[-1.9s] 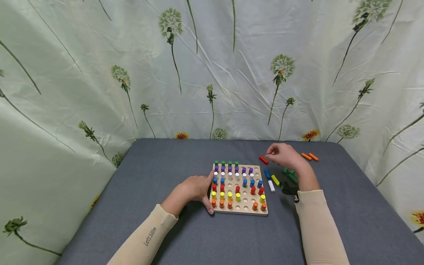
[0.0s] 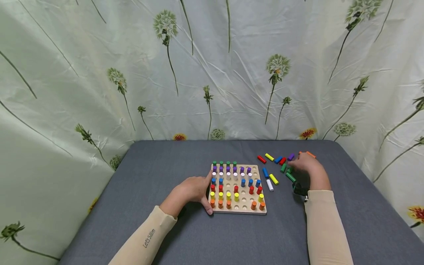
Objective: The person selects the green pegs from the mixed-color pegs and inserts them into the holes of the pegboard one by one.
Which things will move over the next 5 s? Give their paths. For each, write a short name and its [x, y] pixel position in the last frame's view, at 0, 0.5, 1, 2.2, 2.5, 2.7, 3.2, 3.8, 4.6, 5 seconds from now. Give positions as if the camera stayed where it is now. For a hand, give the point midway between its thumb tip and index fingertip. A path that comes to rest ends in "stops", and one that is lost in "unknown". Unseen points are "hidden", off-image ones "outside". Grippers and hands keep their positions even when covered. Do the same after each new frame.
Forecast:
green peg: [290, 170] [287, 169] [288, 168] [264, 152] [259, 150] [256, 152] [251, 153] [246, 156] [243, 161] [242, 162]
right hand: [293, 168] [292, 169] [290, 170] [264, 153] [258, 152] [256, 153] [250, 155] [245, 158] [242, 163] [241, 164]

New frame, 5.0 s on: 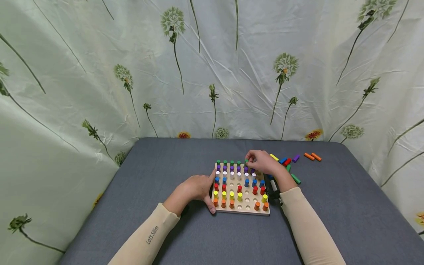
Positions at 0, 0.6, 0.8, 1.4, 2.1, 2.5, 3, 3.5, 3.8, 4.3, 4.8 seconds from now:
green peg: [288, 168] [288, 168] [288, 168] [288, 168] [288, 168] [288, 168] [288, 168] [287, 170] [283, 165] [272, 156] [262, 156]
right hand: [245, 164] [244, 165] [245, 164] [267, 150] [286, 154] [289, 160] [289, 168] [288, 170] [285, 167] [272, 159] [261, 159]

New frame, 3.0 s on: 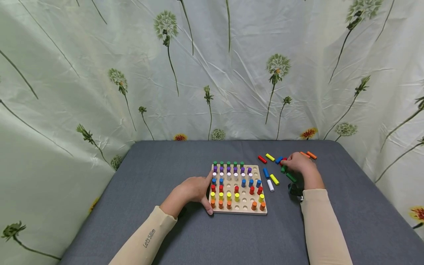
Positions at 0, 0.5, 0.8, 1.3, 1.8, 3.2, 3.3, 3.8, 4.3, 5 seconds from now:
green peg: [284, 169] [282, 169] [278, 164] [267, 156] [257, 156] [250, 162] stops
right hand: [285, 167] [284, 169] [281, 166] [268, 158] [257, 159] [248, 166] [248, 166] [253, 161] [268, 154] [281, 155]

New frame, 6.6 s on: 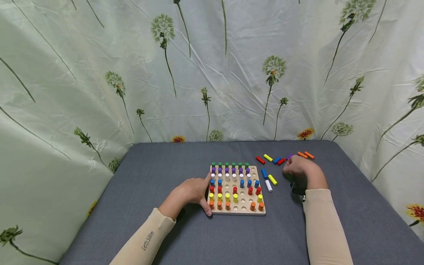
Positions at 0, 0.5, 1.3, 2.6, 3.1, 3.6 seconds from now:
green peg: [288, 175] [271, 160] [256, 159] [254, 164] stops
right hand: [288, 174] [271, 163] [256, 163] [252, 166] [254, 165] [255, 162]

